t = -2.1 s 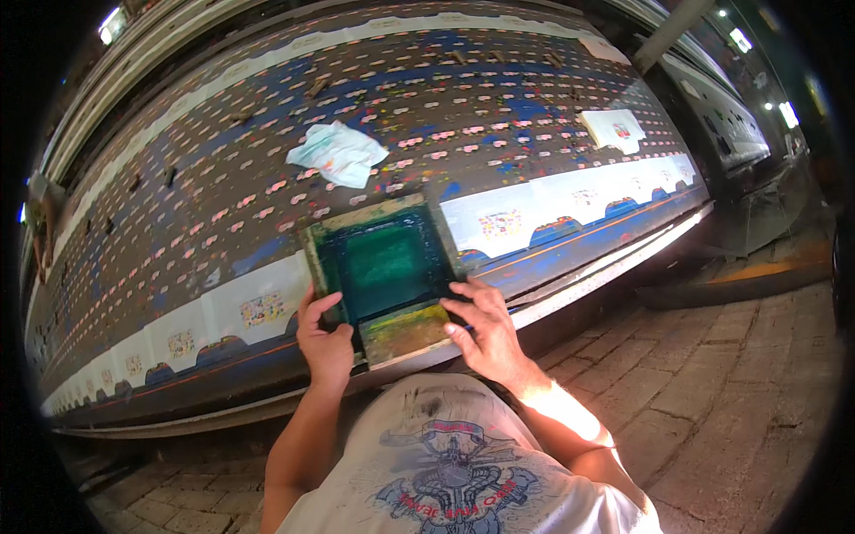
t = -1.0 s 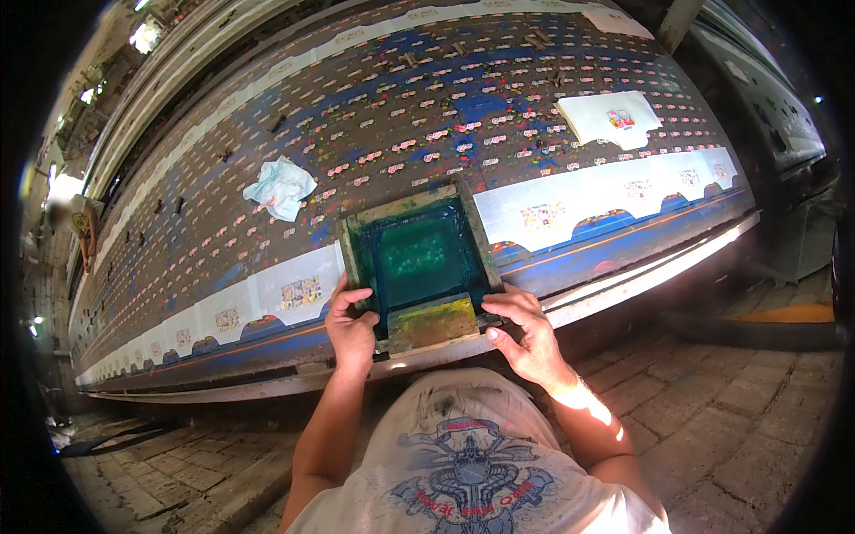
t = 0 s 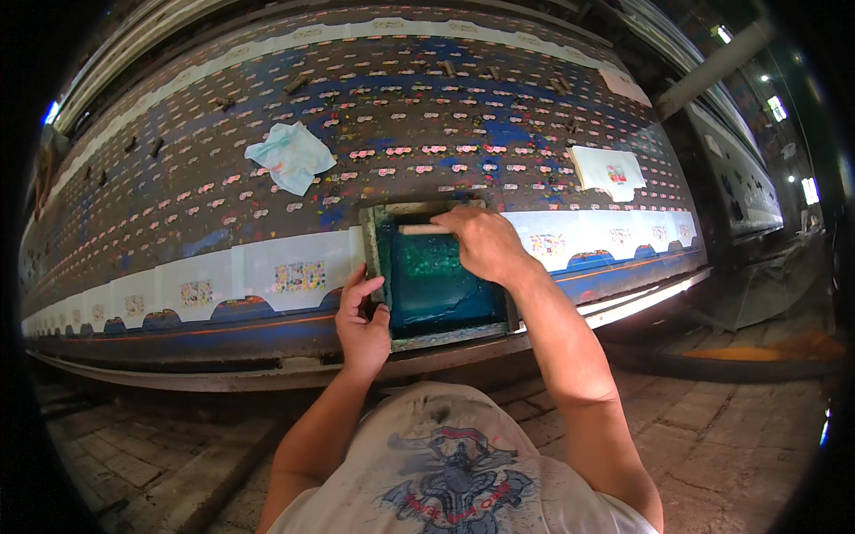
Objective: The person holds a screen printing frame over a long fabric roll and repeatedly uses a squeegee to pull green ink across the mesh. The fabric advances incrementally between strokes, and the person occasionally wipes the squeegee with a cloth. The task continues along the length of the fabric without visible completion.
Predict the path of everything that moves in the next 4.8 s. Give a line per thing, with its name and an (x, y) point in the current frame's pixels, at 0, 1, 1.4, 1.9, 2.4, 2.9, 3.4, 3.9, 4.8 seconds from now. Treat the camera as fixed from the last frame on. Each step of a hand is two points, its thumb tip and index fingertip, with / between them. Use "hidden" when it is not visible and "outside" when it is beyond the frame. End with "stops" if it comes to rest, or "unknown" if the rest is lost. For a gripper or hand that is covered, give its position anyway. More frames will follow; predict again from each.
wooden screen printing frame with green ink: (441, 274) (439, 269) (533, 253) (546, 253) (537, 256) (539, 259) (539, 254) (556, 252) (602, 246)
paint-stained wooden squeegee: (438, 230) (448, 333) (548, 307) (563, 303) (559, 302) (548, 224) (559, 297) (566, 305) (638, 283)
left hand: (384, 309)/(381, 279) (381, 320)/(383, 284) (479, 300)/(485, 270) (489, 301)/(493, 268) (494, 298)/(499, 272) (493, 297)/(500, 271) (499, 298)/(505, 270) (503, 296)/(512, 268) (578, 284)/(583, 259)
right hand: (463, 238)/(438, 220) (500, 327)/(503, 304) (579, 311)/(580, 291) (593, 309)/(594, 291) (567, 316)/(555, 300) (562, 235)/(542, 219) (570, 311)/(553, 291) (602, 298)/(600, 280) (646, 295)/(646, 280)

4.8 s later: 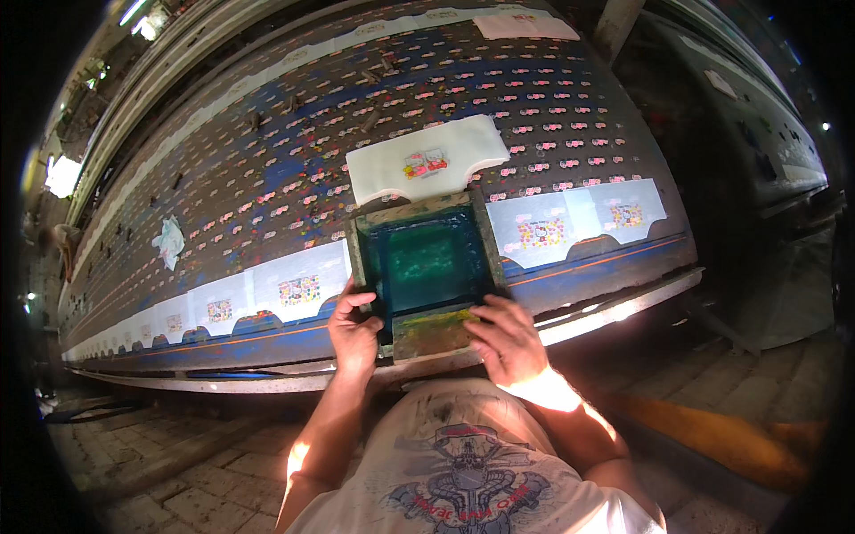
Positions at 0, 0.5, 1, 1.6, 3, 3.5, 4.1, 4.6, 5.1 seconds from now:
wooden screen printing frame with green ink: (429, 268) (434, 267) (437, 269) (436, 269) (531, 246) (540, 246) (544, 248) (542, 245) (610, 223)
paint-stained wooden squeegee: (436, 332) (442, 328) (425, 224) (440, 321) (563, 303) (560, 286) (548, 239) (561, 301) (633, 279)
left hand: (381, 324)/(374, 295) (389, 318)/(386, 301) (397, 314)/(394, 306) (397, 318)/(393, 303) (486, 299)/(483, 279) (494, 297)/(495, 278) (501, 294)/(502, 282) (495, 297)/(501, 280) (567, 281)/(573, 267)
right hand: (473, 347)/(468, 324) (468, 326)/(450, 317) (456, 231)/(431, 223) (468, 334)/(440, 312) (582, 319)/(575, 295) (582, 285)/(569, 281) (575, 248)/(545, 233) (576, 323)/(559, 298) (667, 275)/(664, 257)

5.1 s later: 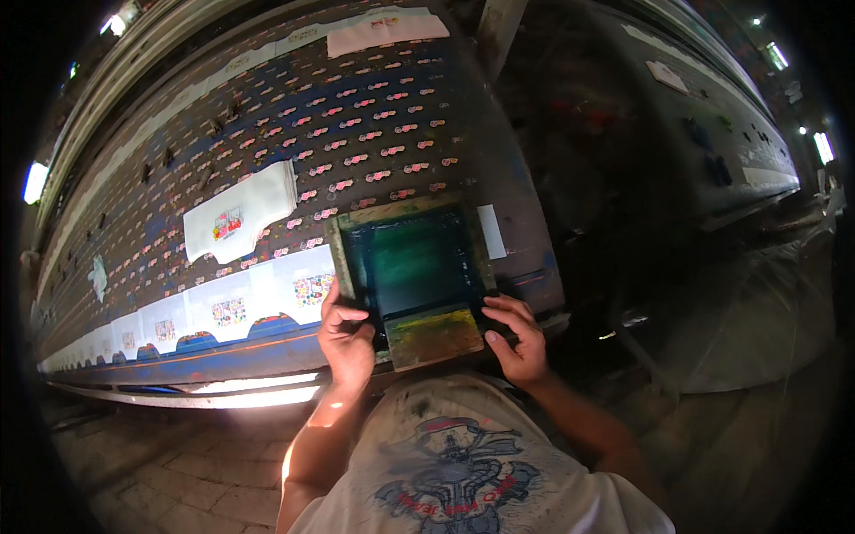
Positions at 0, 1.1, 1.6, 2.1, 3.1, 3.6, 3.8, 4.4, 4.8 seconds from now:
wooden screen printing frame with green ink: (412, 270) (439, 271) (445, 268) (438, 263) (422, 260) (466, 232) (516, 220) (644, 195) (676, 174)
paint-stained wooden squeegee: (434, 338) (451, 332) (436, 225) (444, 312) (442, 329) (474, 287) (520, 277) (643, 237) (679, 209)
left hand: (366, 330)/(362, 320) (391, 327)/(386, 317) (398, 320)/(395, 315) (398, 319)/(396, 313) (371, 318)/(365, 300) (421, 290)/(407, 264) (482, 283)/(467, 256) (626, 219)/(629, 199) (662, 189)/(664, 171)
right hand: (489, 333)/(485, 310) (470, 347)/(454, 329) (465, 231)/(441, 226) (471, 317)/(443, 307) (459, 355)/(455, 334) (618, 286)/(626, 274) (722, 267)/(726, 262) (795, 272)/(797, 266) (794, 238)/(795, 233)

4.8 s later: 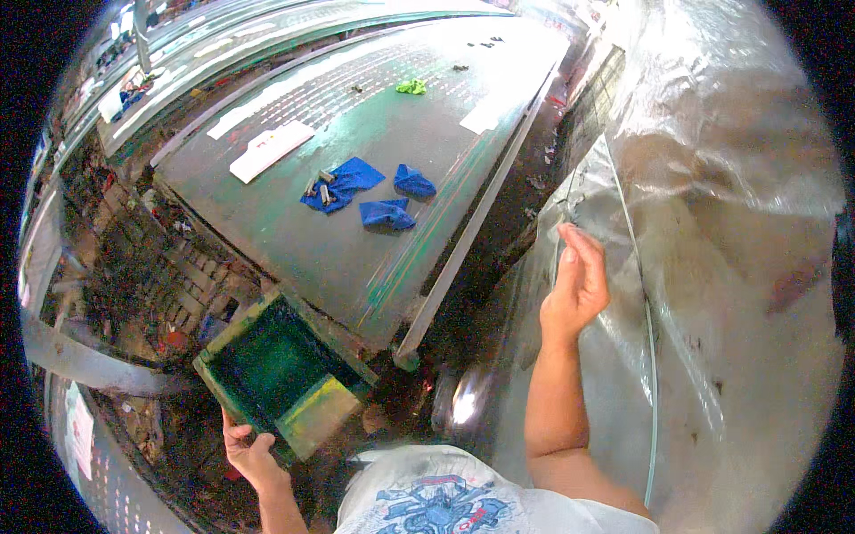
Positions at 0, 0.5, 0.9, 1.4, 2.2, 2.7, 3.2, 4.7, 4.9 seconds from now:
wooden screen printing frame with green ink: (281, 374) (287, 314) (293, 363) (299, 329) (371, 184) (397, 193) (409, 169) (463, 130) (471, 127)
paint-stained wooden squeegee: (318, 417) (336, 347) (328, 370) (332, 330) (413, 202) (435, 200) (445, 175) (490, 147) (494, 145)
lime green cloth: (412, 87) (412, 87) (412, 87) (412, 87) (412, 87) (412, 87) (401, 108) hidden hidden
left hand: (269, 440)/(245, 431) (294, 382)/(274, 383) (331, 406)/(319, 417) (353, 373)/(342, 377) (396, 217)/(382, 218) (442, 210)/(433, 213) (446, 189)/(439, 191) (464, 144)/(454, 141) (467, 140)/(457, 135)
right hand: (567, 246)/(564, 230) (435, 168)/(432, 159) (444, 175)/(439, 168) (449, 157)/(443, 151) (428, 128)/(420, 114) (413, 104)/(417, 89) (402, 120)/(396, 116) (444, 123)/(437, 128) (470, 107)/(462, 108)

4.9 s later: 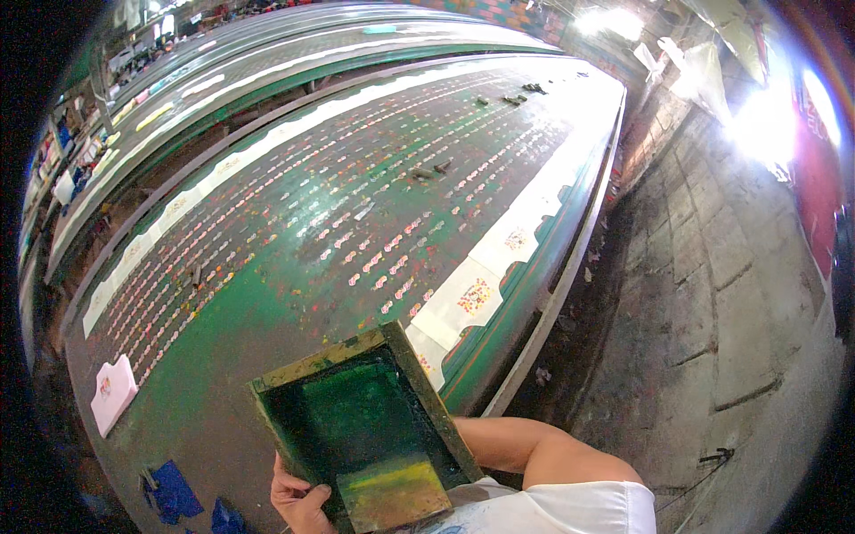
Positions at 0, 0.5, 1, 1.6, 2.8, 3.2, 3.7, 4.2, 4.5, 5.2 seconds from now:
wooden screen printing frame with green ink: (363, 422) (242, 475) (296, 456) (342, 334) (415, 387) (415, 382) stops
paint-stained wooden squeegee: (393, 494) (302, 517) (359, 495) (393, 389) (462, 417) (463, 412) (460, 413) (456, 406) (456, 410) (455, 413)
lime green cloth: hidden (637, 203) (279, 190) stops
left hand: (323, 493)/(296, 489) outside (315, 526)/(294, 532) (307, 406)/(257, 376) (403, 445)/(403, 445) (407, 437)/(406, 442) (408, 435)/(408, 442) (359, 424)/(350, 416) (520, 376)/(530, 356) (625, 403)/(630, 371)
right hand: (370, 363)/(348, 369) (584, 188)/(596, 176) (382, 412)/(359, 395) (432, 298)/(415, 281) (483, 370)/(467, 340) (487, 363)/(472, 336) (493, 413)/(470, 408) (484, 407)/(461, 409) (480, 408)/(457, 413) (471, 398)/(452, 404)

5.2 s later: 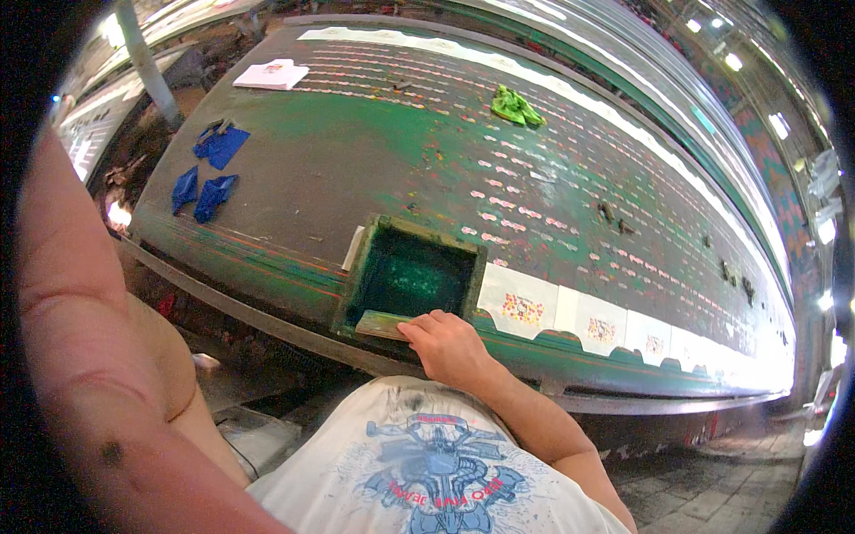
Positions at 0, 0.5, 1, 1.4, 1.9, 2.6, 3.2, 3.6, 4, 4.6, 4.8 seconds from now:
wooden screen printing frame with green ink: (412, 284) (412, 284) (412, 284) (419, 283) (419, 290) (521, 315) (524, 324) stops
paint-stained wooden squeegee: (395, 327) (415, 305) (423, 249) (410, 282) (396, 337) (508, 367) (518, 369) (519, 369) (527, 335) (521, 335) (514, 362)
left hand: (388, 347)/(438, 321) (334, 288)/(373, 240) (342, 244)/(344, 232) (363, 283)/(369, 264) (354, 303)/(366, 280) (455, 324)/(461, 319) (453, 325)/(453, 316) (452, 327)/(451, 321) (467, 331)/(468, 328) stops
right hand: (419, 346)/(407, 328) (437, 314)/(428, 301) (447, 267)/(437, 250) (436, 307)/(418, 285) (395, 378)/(398, 344) (548, 388)/(556, 370) (561, 395)/(568, 379) (512, 403)/(517, 379) (544, 341)/(535, 333) (535, 353)/(521, 331) (521, 381)/(511, 356)

